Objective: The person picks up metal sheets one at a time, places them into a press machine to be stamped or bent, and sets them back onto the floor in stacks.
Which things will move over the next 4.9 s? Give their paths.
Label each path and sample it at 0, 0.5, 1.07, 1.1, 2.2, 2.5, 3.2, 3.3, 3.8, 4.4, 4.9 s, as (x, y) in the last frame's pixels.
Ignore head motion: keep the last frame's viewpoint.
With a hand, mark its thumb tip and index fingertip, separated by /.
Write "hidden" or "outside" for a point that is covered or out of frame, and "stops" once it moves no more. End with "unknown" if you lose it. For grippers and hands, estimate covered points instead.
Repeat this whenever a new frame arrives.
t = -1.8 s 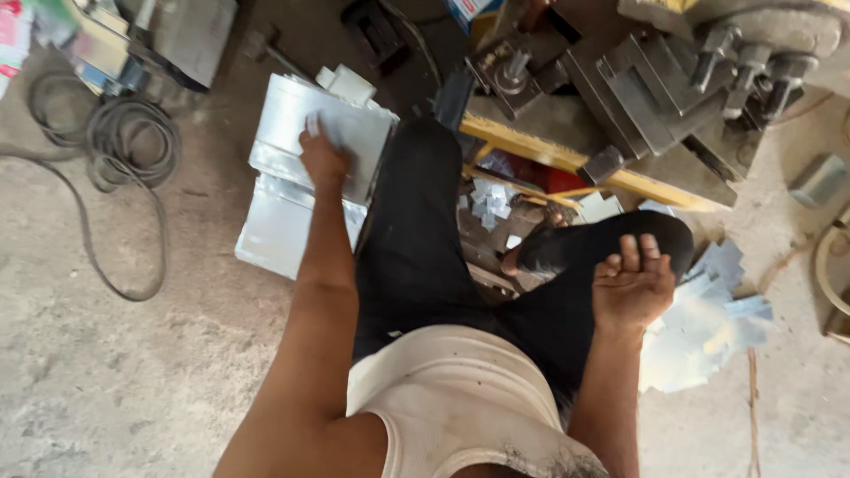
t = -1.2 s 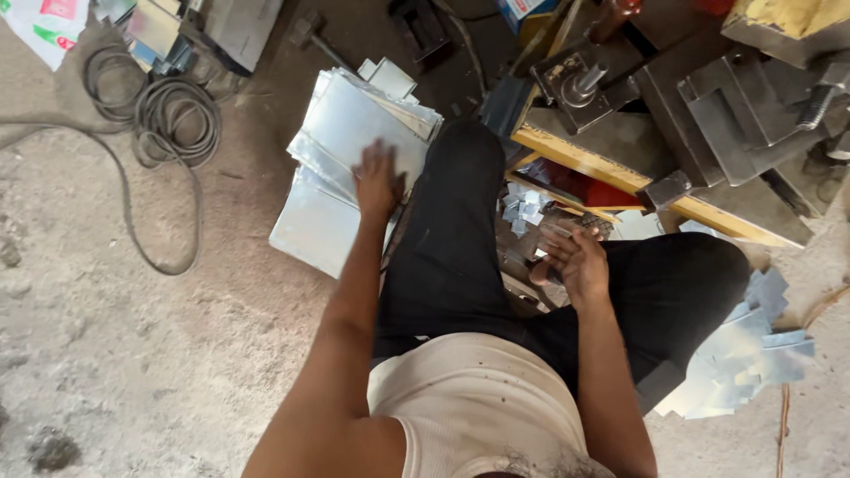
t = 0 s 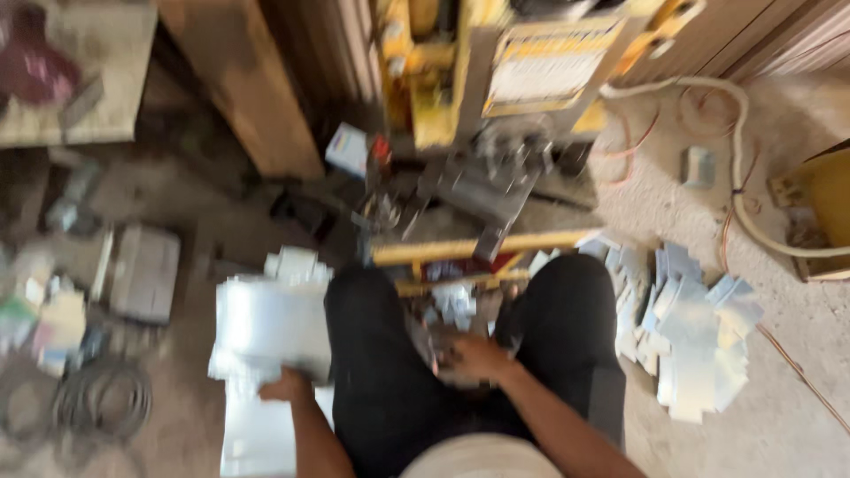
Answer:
plain galvanized metal sheet: (275, 327) (281, 333) (287, 340) (289, 343) (278, 385) (280, 379) (277, 379) (275, 378) (281, 420) (333, 313) (520, 313)
plain galvanized metal sheet: hidden hidden hidden hidden hidden hidden (255, 431) (252, 428) hidden hidden (313, 380)
left hand: (350, 353)/(317, 367) (435, 284)/(407, 278) (409, 327)/(382, 327) (406, 333)/(379, 334) (276, 413)/(247, 429) (282, 401)/(241, 418) (325, 357)/(265, 369) (324, 358)/(266, 368) (256, 425)/(244, 454) (275, 343)/(276, 361) (474, 292)/(458, 260)

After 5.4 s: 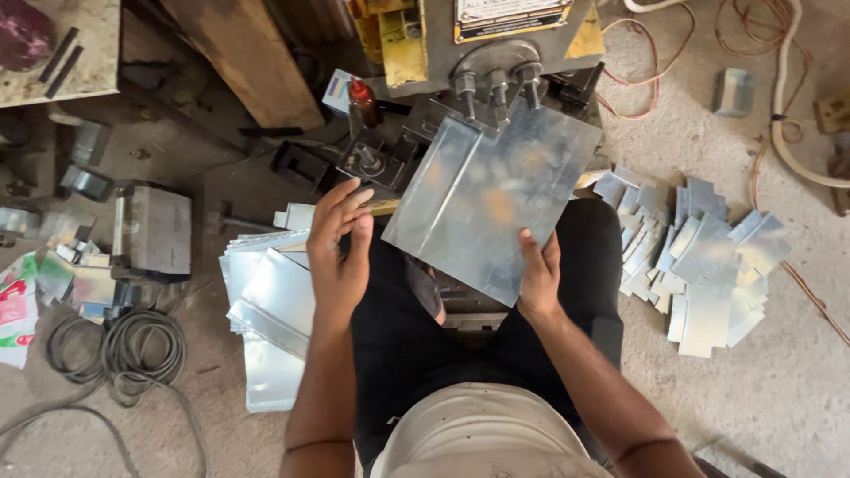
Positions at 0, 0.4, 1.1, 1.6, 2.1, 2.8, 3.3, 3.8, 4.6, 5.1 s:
plain galvanized metal sheet: (491, 199) (491, 196) (526, 216) (520, 193) (518, 214) (483, 199) (485, 191) (494, 215) (520, 175) (562, 195)
left hand: (369, 214)/(364, 190) (380, 193)/(384, 175) (461, 222)/(449, 211) (460, 190)/(449, 184) (389, 230)/(445, 202) (437, 247)/(432, 229) (429, 228)/(430, 210) (434, 217)/(435, 199) (470, 179)/(451, 170) (400, 235)/(399, 214)
right hand: (525, 234)/(527, 213) (524, 239)/(526, 218) (587, 246)/(581, 225) (577, 209)/(579, 191) (585, 229)/(581, 210) (518, 232)/(519, 212) (518, 205)/(512, 195) (595, 178)/(547, 180) (595, 194)/(576, 185) (642, 223)/(637, 208)

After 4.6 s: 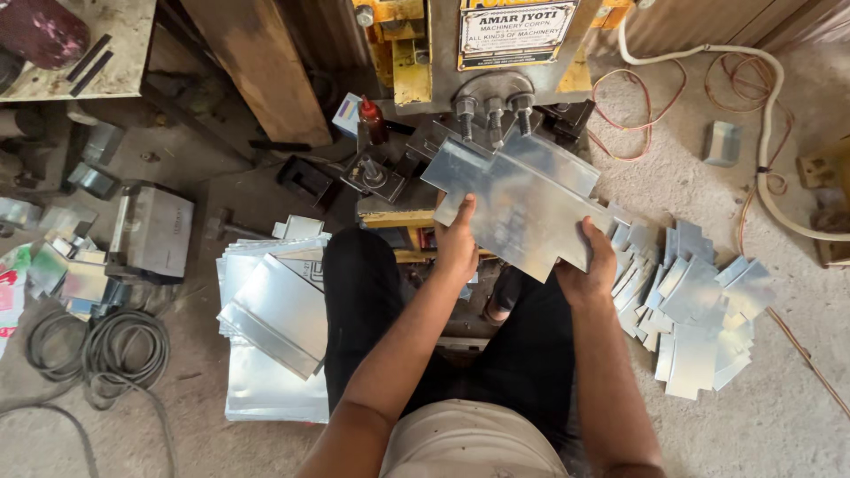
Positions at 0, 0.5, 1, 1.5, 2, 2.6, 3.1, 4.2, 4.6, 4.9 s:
plain galvanized metal sheet: (518, 199) (557, 221) hidden hidden hidden hidden hidden hidden hidden hidden
plain galvanized metal sheet: (275, 315) (275, 315) (276, 327) (180, 305) (434, 259) (494, 221) (480, 227) (518, 210) (522, 215) (514, 231)
left hand: (471, 199)/(454, 190) (401, 247)/(402, 228) (292, 347)/(280, 362) (187, 353)/(188, 363) (377, 260)/(371, 268) (380, 242)/(350, 209) (387, 229)/(367, 200) (477, 205)/(461, 196) (483, 203)/(469, 196) (412, 244)/(427, 219)
right hand: (588, 221)/(571, 212) (632, 252)/(628, 238) (652, 255)/(645, 246) (552, 271)/(541, 271) (477, 329)/(474, 303) (525, 254)/(523, 241) (515, 258)/(512, 245) (571, 245)/(567, 234) (573, 243)/(567, 229) (569, 267)/(558, 248)

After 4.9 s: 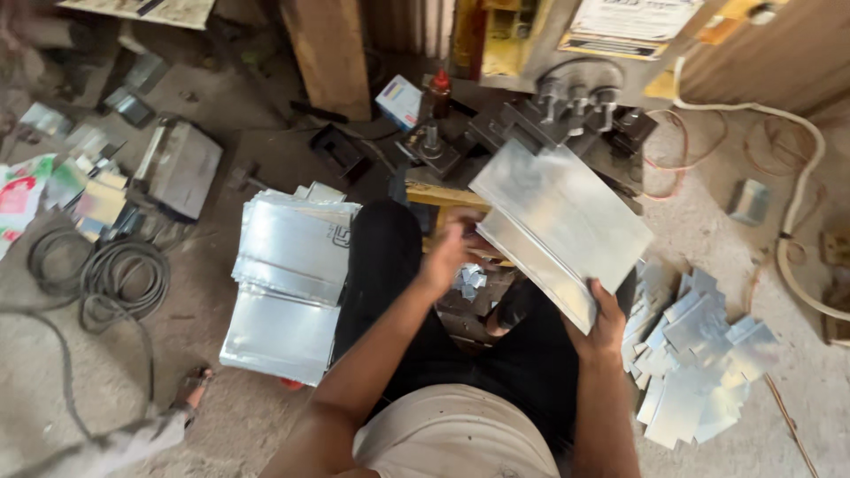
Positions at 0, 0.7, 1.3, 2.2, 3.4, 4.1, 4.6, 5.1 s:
plain galvanized metal sheet: (560, 228) (508, 276) (520, 225) (548, 240) (580, 200) (572, 198) (584, 210) hidden
left hand: (452, 226)/(466, 206) (343, 235)/(404, 232) (473, 273)/(469, 253) (434, 229)/(463, 216) (533, 191)/(517, 177) (534, 188)/(518, 172) (514, 218)/(519, 220) (271, 334)/(251, 344)
right hand: (598, 277)/(587, 257) (578, 308)/(572, 278) (557, 269)/(544, 249) (581, 265)/(578, 246) (638, 237)/(627, 222) (635, 232)/(624, 220) (660, 252)/(637, 234) (759, 330)/(749, 302)

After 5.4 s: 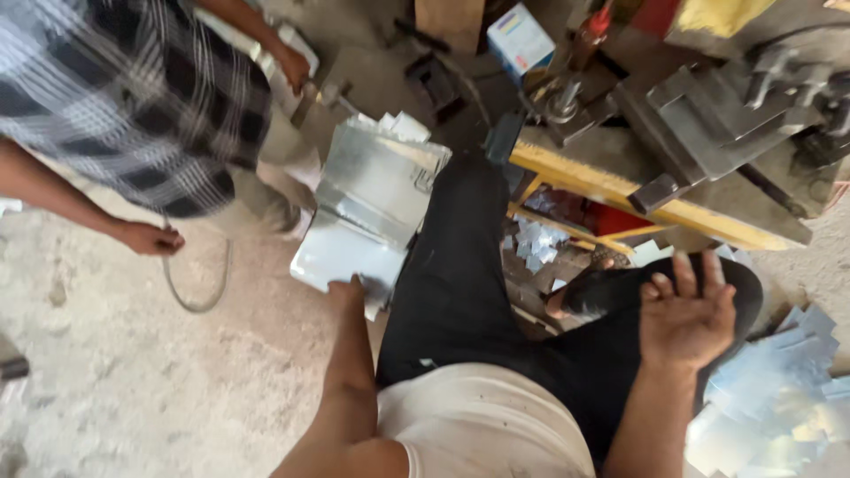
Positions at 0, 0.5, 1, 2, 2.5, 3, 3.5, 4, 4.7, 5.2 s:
metal sheet with black printed logo: (381, 183) (394, 181) (391, 177) (388, 176) (372, 180) (411, 115) (691, 248) (704, 215) (635, 241) (716, 241)
left hand: (357, 267)/(327, 276) (394, 210)/(366, 222) (385, 213)/(362, 230) (414, 203)/(377, 211) (360, 191)/(345, 198) (375, 187)/(363, 174) (639, 204)/(654, 173) (620, 230)/(640, 205) (566, 174)/(569, 164) (657, 235)/(633, 213)
right hand: (736, 294)/(709, 262) (726, 284)/(699, 262) (720, 275)/(688, 255) (699, 278)/(665, 264) (689, 281)/(656, 267) (646, 287)/(641, 268) (684, 318)/(686, 296) (725, 263)/(728, 251) (694, 270)/(692, 246) (773, 323)/(778, 297)

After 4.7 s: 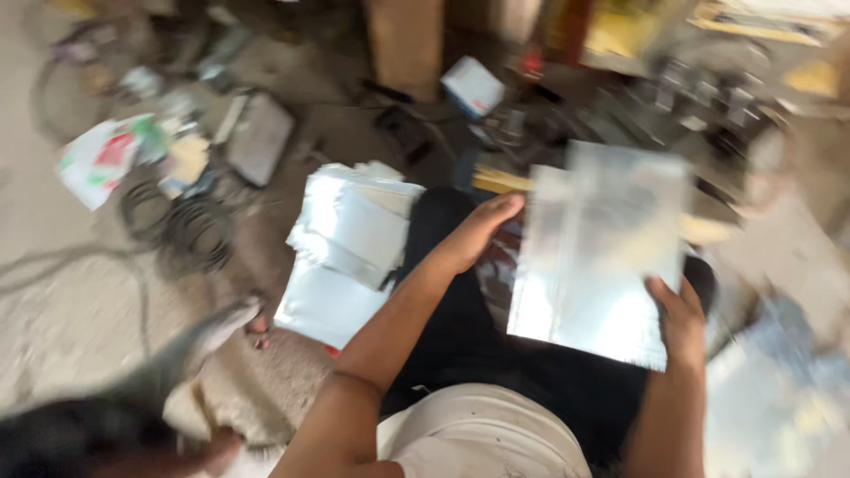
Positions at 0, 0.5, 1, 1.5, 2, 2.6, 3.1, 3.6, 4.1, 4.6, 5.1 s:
metal sheet with black printed logo: (600, 255) (669, 248) (671, 228) (671, 227) (632, 275) (641, 214) (636, 216) (638, 229) (667, 223) (666, 216) (682, 225)
left hand: (525, 200)/(529, 190) (617, 247)/(596, 229) (624, 215)/(602, 203) (628, 212)/(611, 198) (542, 240)/(555, 229) (562, 202)/(563, 194) (553, 199)/(559, 189) (590, 226)/(584, 205) (622, 214)/(606, 199) (629, 210)/(619, 192) (608, 220)/(610, 221)
right hand: (656, 277)/(654, 255) (731, 320)/(735, 295) (730, 278)/(740, 261) (729, 276)/(735, 258) (789, 271)/(710, 248) (663, 247)/(662, 235) (659, 243)/(655, 233) (794, 264)/(727, 251) (725, 283)/(709, 265) (730, 281)/(716, 263) (748, 295)/(738, 258)

